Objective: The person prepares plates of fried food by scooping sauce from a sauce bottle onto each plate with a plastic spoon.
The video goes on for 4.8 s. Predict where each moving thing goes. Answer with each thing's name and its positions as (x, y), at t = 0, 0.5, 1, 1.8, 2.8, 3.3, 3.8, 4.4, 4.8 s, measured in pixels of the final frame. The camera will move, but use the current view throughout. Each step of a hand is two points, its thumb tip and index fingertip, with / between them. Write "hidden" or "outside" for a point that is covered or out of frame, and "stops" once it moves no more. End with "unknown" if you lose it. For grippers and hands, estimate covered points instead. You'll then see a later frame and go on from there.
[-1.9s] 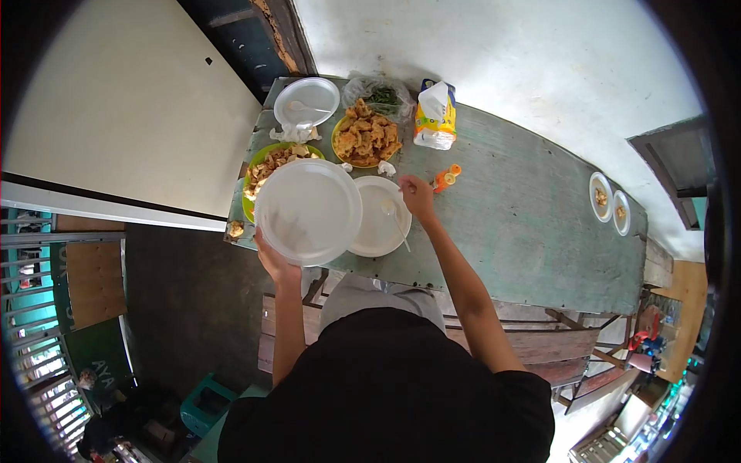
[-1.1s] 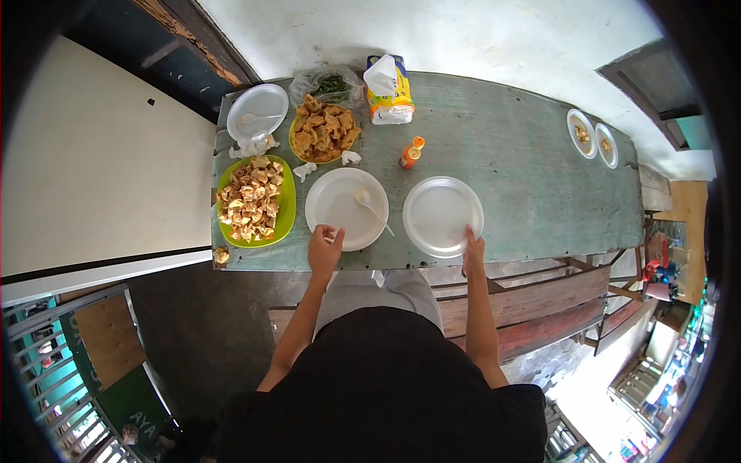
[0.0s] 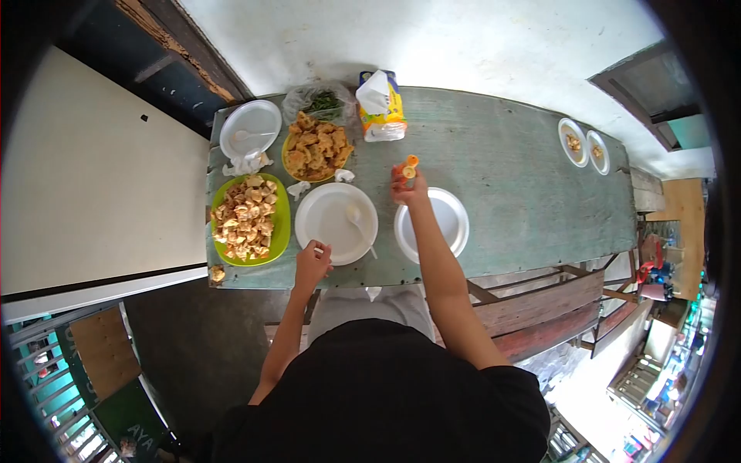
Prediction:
white disposable plate: (434, 225) (434, 225) (444, 230) (485, 195) (511, 185) stops
orange sauce bottle: (408, 174) (521, 196) (615, 232) (653, 238) (577, 164) (578, 161) stops
left hand: (331, 246)/(326, 250) (408, 212)/(402, 203) (420, 228)/(414, 224) (473, 234)/(459, 202) (510, 226)/(483, 183) stops
right hand: (413, 164)/(398, 166) (526, 196)/(520, 185) (639, 223)/(627, 220) (674, 242)/(673, 221) (581, 140)/(576, 141) (581, 136)/(576, 139) (582, 134)/(577, 137) stops

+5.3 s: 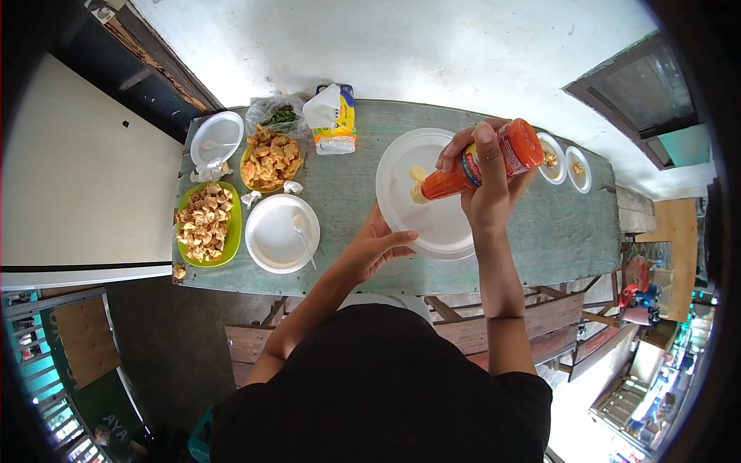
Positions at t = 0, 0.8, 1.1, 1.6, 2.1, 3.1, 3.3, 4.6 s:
white disposable plate: (437, 194) (436, 191) (436, 191) (437, 194) (438, 197) (441, 201) (441, 201) (444, 221)
orange sauce bottle: (482, 161) (480, 156) (479, 156) (481, 158) (484, 164) (484, 170) (485, 171) (522, 138)
left hand: (417, 235)/(400, 190) (415, 232)/(399, 187) (415, 232)/(398, 187) (416, 234)/(401, 188) (417, 237)/(400, 189) (419, 241)/(405, 192) (419, 240)/(405, 193) (410, 255)/(405, 205)
right hand: (481, 127)/(480, 137) (475, 122)/(474, 131) (472, 121)/(472, 131) (468, 124)/(472, 131) (510, 127)/(486, 142) (520, 141)/(475, 152) (519, 142)/(476, 152) (567, 96)/(528, 111)

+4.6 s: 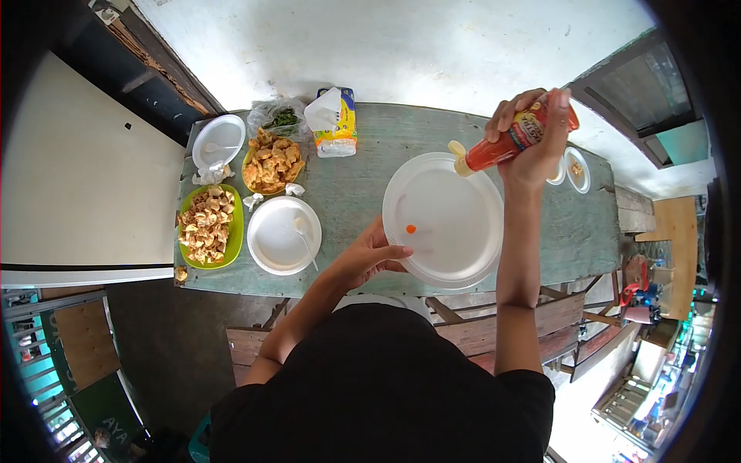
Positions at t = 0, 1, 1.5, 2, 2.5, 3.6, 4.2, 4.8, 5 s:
white disposable plate: (445, 220) (422, 201) (412, 193) (415, 194) (418, 195) (420, 195) (407, 177) stops
orange sauce bottle: (519, 135) (532, 144) (521, 149) (521, 148) (522, 149) (525, 150) (534, 167) (502, 178) (503, 178)
left hand: (411, 253)/(406, 205) (392, 233)/(384, 194) (378, 227)/(370, 190) (381, 228)/(373, 191) (383, 230)/(376, 192) (386, 228)/(379, 191) (381, 219)/(368, 179) stops
right hand: (561, 94)/(524, 110) (574, 108)/(540, 122) (560, 111)/(527, 129) (558, 110)/(527, 131) (556, 110)/(527, 132) (559, 112)/(530, 138) (585, 144)/(539, 145) (529, 153)/(500, 159) (529, 152)/(501, 159)

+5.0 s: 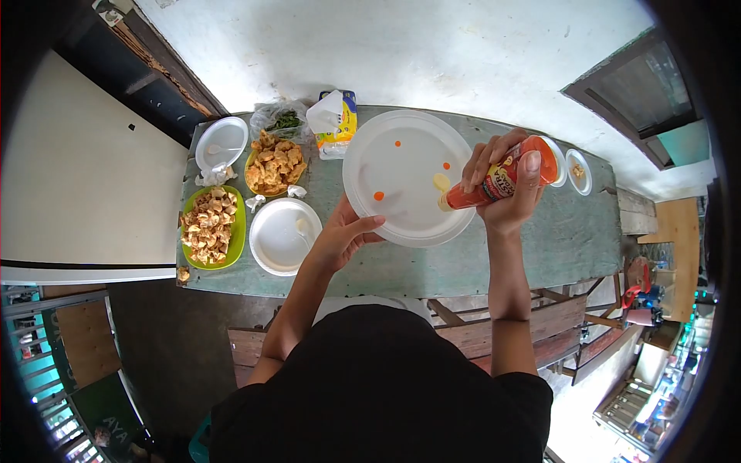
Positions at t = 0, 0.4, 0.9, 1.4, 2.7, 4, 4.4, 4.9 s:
white disposable plate: (410, 178) (409, 179) (420, 193) (436, 211) (289, 200) (229, 256) (222, 219) (239, 203)
orange sauce bottle: (499, 177) (501, 180) (517, 167) (481, 135) (465, 191) (335, 178) stops
white plastic spoon: (306, 235) (306, 235) (306, 235) (306, 235) (306, 235) (306, 235) (330, 236) (365, 238)
left hand: (383, 219)/(373, 178) (383, 219)/(372, 181) (391, 231)/(382, 188) (406, 249)/(399, 202) (258, 236)/(262, 222) (230, 295)/(228, 277) (193, 255)/(208, 237) (210, 234)/(220, 220)
right hand: (525, 151)/(497, 158) (527, 153)/(499, 160) (562, 138)/(516, 141) (501, 91)/(481, 118) (476, 174)/(471, 173) (340, 220)/(343, 230) (300, 246)/(309, 241) (363, 241)/(364, 238)

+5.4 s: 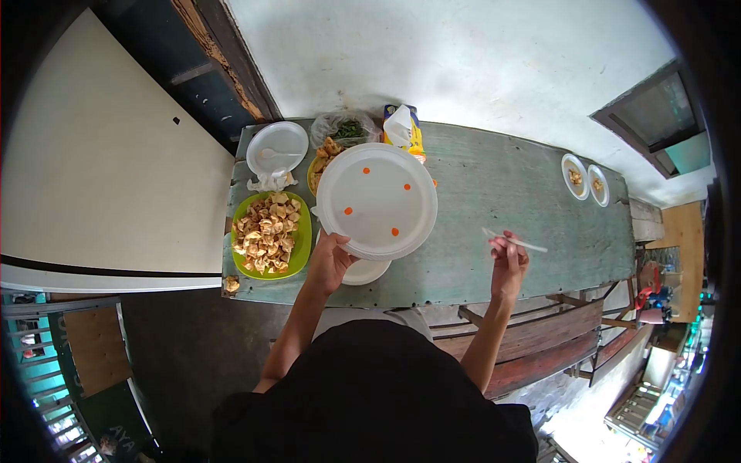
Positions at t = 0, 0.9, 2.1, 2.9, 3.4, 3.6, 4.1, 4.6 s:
white disposable plate: (376, 201) (420, 214) (420, 245) (408, 252) (407, 208) (397, 185) (377, 182) (374, 184)
white plastic spoon: (513, 240) (442, 228) (468, 209) (435, 213) (472, 201) (455, 216) (411, 264) (409, 268)
left hand: (345, 239)/(342, 213) (393, 260)/(391, 234) (371, 227)/(387, 227) (365, 220)/(384, 225) (363, 217)/(372, 207) (385, 235)/(373, 204) (398, 252)/(398, 244) (400, 260)/(397, 244)
right hand: (515, 247)/(506, 229) (453, 221)/(434, 225) (489, 200)/(462, 207) (448, 202)/(428, 214) (496, 198)/(465, 195) (477, 217)/(448, 209) (398, 269)/(404, 252) (406, 276)/(405, 254)

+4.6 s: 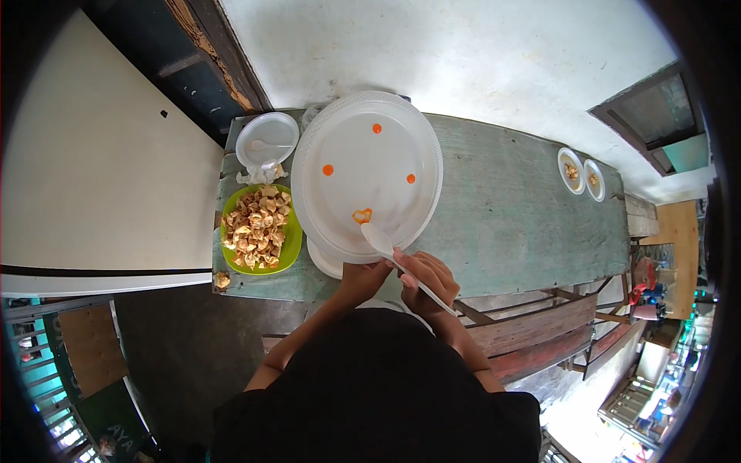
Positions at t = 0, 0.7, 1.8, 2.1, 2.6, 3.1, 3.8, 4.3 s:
white disposable plate: (367, 177) (370, 177) (379, 181) (409, 227) (397, 266) (395, 271) (394, 267) (375, 171)
white plastic spoon: (404, 267) (434, 250) (457, 231) (465, 223) (428, 188) (424, 191) (429, 180) (487, 194)
left hand: (394, 257)/(391, 240) (392, 251)/(390, 235) (380, 246)/(377, 223) (341, 216)/(366, 205) (373, 190)/(388, 207) (380, 192)/(392, 214) (379, 190)/(393, 208) (347, 217)/(355, 195)
right hand: (401, 276)/(400, 253) (445, 255)/(428, 243) (485, 234)/(459, 225) (492, 215)/(472, 216) (429, 182)/(419, 191) (421, 192)/(414, 200) (433, 178)/(424, 184) (502, 199)/(487, 189)

